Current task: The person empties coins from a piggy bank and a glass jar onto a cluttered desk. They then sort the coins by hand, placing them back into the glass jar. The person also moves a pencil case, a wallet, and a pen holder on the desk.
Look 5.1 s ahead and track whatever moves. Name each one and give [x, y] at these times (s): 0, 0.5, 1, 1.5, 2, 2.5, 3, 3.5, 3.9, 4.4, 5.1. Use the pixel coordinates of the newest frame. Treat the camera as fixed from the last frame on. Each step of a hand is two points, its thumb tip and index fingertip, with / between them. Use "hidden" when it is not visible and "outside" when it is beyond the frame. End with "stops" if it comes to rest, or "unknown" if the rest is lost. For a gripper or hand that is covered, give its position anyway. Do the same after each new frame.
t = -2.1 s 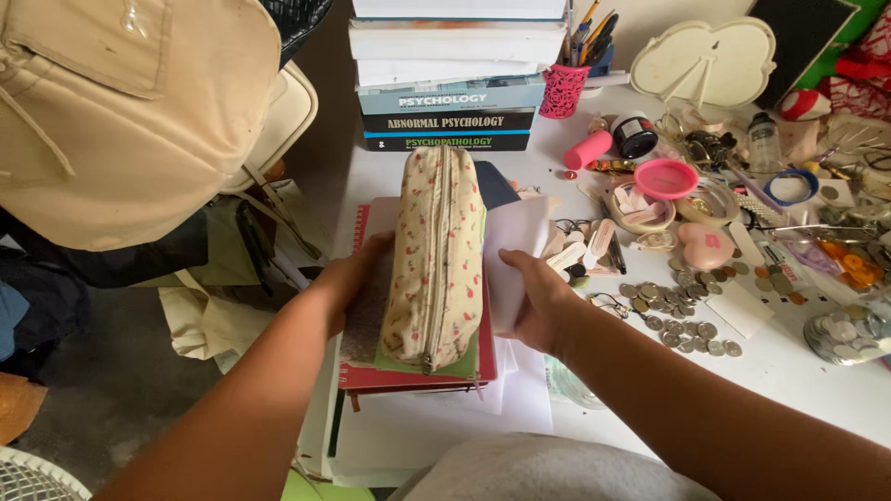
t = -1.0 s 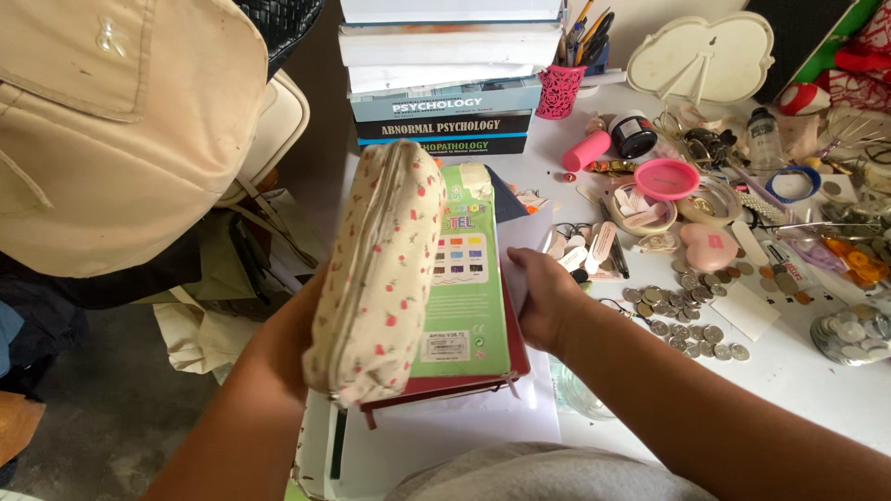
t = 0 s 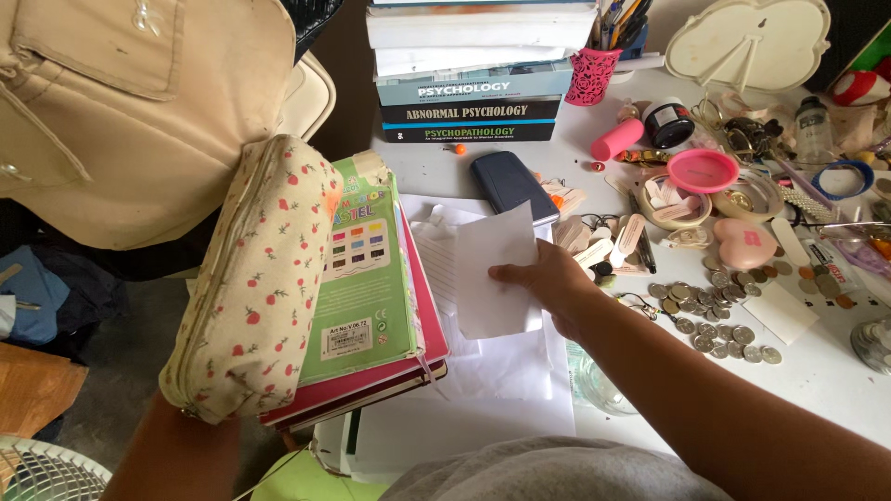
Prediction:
floral cream pencil case: [256, 276] [302, 271] [361, 248] [262, 272] [292, 273] [359, 265] [363, 265] [413, 265] [401, 262] [444, 254] [448, 257]
stack of red notebooks with green pastel box: [359, 289] [398, 293] [443, 272] [362, 284] [388, 285] [439, 291] [441, 291] [467, 297] [460, 291] [433, 334] [430, 303]
white folded paper: [497, 271] [495, 261] [568, 280] [515, 280] [483, 287] [513, 289] [509, 275] hidden hidden hidden hidden
left hand: [322, 265]/[360, 272] [336, 259]/[370, 266] [367, 244]/[397, 253] [338, 259]/[370, 266] [341, 254]/[372, 260] [366, 243]/[395, 249] [371, 248]/[401, 253] [394, 245]/[419, 252] [359, 204]/[403, 223] [447, 224]/[407, 180] [402, 257]/[380, 242]
right hand: [492, 273]/[499, 261] [482, 238]/[491, 240] [505, 285]/[505, 257] [530, 282]/[543, 253] [485, 283]/[500, 277] [505, 291]/[529, 268] [504, 307]/[499, 300] [500, 252]/[493, 266] [505, 240]/[518, 215] [446, 267]/[485, 209] [478, 277]/[495, 246]

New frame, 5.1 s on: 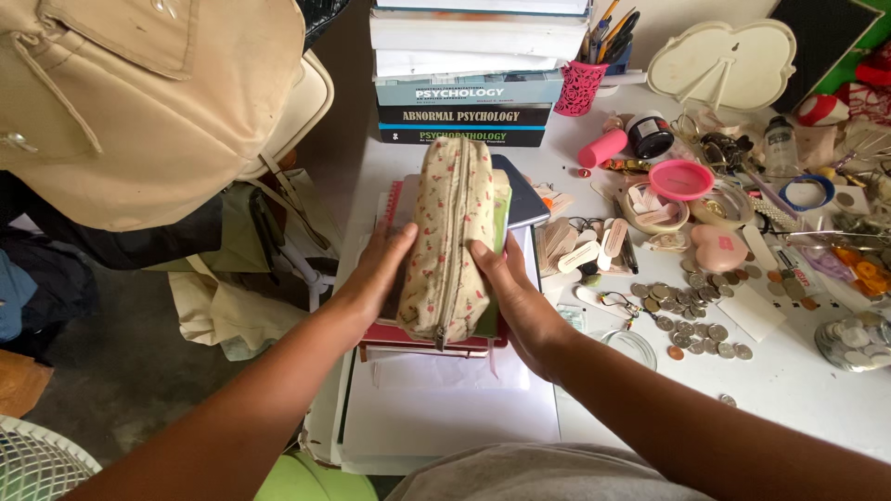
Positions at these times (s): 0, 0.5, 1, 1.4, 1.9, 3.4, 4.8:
stack of red notebooks with green pastel box: [434, 278] [442, 275] [434, 275] [467, 274] stops
navy blue wallet: [519, 192] [519, 192] [519, 192] [519, 192] [519, 192] [585, 124] [456, 131]
left hand: [411, 232]/[383, 227] [413, 245]/[390, 224] [405, 253]/[380, 231] [453, 261]/[430, 180] [442, 100]/[422, 124] [475, 138]/[490, 158] [408, 135]/[405, 147]
right hand: [484, 243]/[494, 226] [492, 242]/[502, 228] [478, 243]/[508, 229] [461, 263]/[486, 181] [518, 210]/[539, 154] [599, 162]/[619, 149] [483, 156]/[488, 157]

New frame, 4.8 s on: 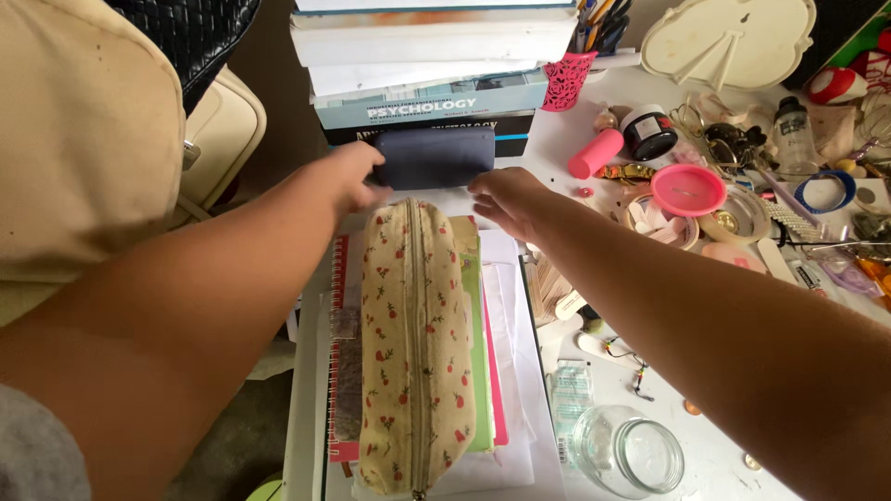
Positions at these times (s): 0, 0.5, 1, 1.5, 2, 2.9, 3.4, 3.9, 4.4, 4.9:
navy blue wallet: [434, 157] [443, 151] [451, 172] [439, 156] [450, 148] [453, 147] [610, 163] stops
left hand: [376, 158]/[375, 169] [399, 150]/[398, 157] [417, 142]/[412, 139] [412, 164]/[406, 145] [409, 164]/[410, 150] [431, 190]/[437, 157] [463, 156]/[464, 147] [862, 264]/[832, 260] outside outside
right hand: [469, 187]/[474, 181] [481, 194]/[493, 153] [530, 242]/[523, 210] [510, 234]/[505, 206] [483, 188]/[492, 140] [536, 137]/[557, 104] [587, 198]/[601, 164] outside outside outside

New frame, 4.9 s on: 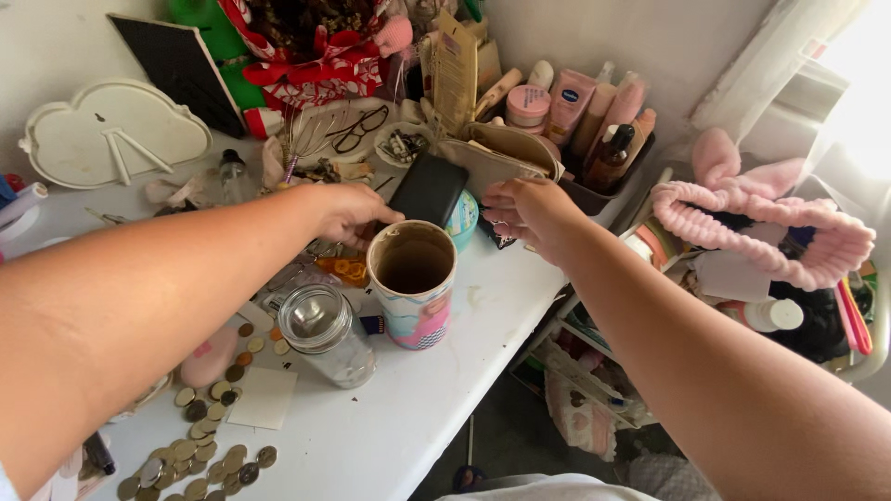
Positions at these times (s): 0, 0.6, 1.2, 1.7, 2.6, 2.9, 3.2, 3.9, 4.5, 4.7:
black wallet: [427, 192] [308, 224] [92, 304] [66, 312] [36, 326] [45, 325] [35, 327] [7, 341] [14, 318] [14, 318]
pink lattice pen holder with pens: [64, 218] [64, 218] [64, 218] [64, 218] [64, 218] [156, 202] [154, 207] [56, 328] outside outside
left hand: [401, 217]/[396, 222] [258, 236]/[269, 223] [42, 324]/[48, 305] outside/[11, 341] outside [8, 341]/outside [2, 349]/outside outside outside outside
right hand: [504, 184]/[488, 192] [373, 159]/[370, 161] [143, 279]/[157, 269] [105, 299]/[136, 276] [132, 245]/[127, 209] [135, 220]/[118, 181] [123, 197]/[130, 186] [16, 337]/[25, 316] outside outside

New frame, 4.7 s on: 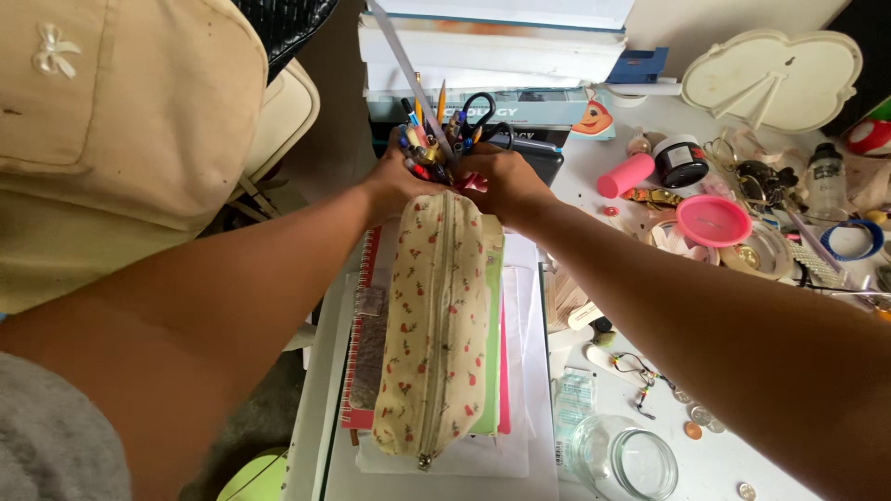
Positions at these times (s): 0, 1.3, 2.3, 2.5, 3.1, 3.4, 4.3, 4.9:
pink lattice pen holder with pens: [445, 181] [420, 177] [415, 170] stops
clear plastic marker case: hidden hidden hidden hidden hidden hidden [708, 97] [568, 199]
left hand: [455, 191]/[420, 133] [441, 171]/[370, 126] [480, 147]/[465, 188] [548, 142]/[519, 181] [577, 163]/[559, 170] [575, 169]/[556, 174] [566, 193]/[547, 178] [536, 194]/[555, 124]
right hand: [457, 193]/[456, 176] [509, 197]/[511, 157] [543, 202]/[538, 194] [569, 181]/[574, 168] [584, 64]/[591, 33] [581, 60]/[568, 16] [671, 148]/[663, 139] [585, 225]/[574, 219]

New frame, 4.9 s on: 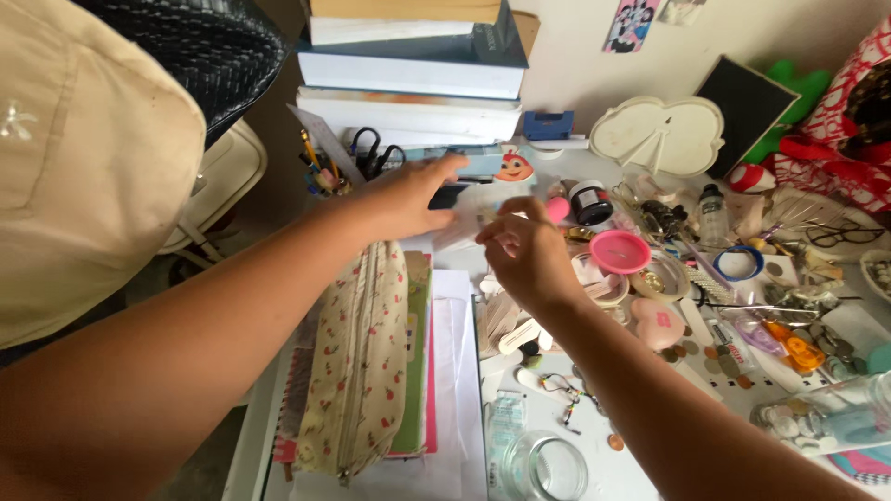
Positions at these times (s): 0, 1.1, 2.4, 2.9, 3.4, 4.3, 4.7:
clear plastic marker case: [473, 223] [415, 220] [412, 199] stops
pile of flat beige sticks: [507, 327] [507, 327] [514, 344] [573, 350] [568, 343] [568, 351] [562, 342]
small orange trinket: [531, 278] [531, 278] [531, 278] [531, 278] [526, 275] [561, 303] [556, 273]
left hand: [453, 221]/[463, 162] [402, 210]/[396, 203] [502, 334]/[493, 341] [517, 358]/[505, 341] [536, 303]/[515, 244] [544, 311]/[557, 289] [553, 283]/[547, 267]
right hand: [492, 244]/[482, 240] [397, 193]/[386, 183] [524, 376]/[495, 330] [594, 363]/[567, 334] [601, 394]/[579, 373] [600, 365]/[588, 342] [594, 337]/[583, 315]

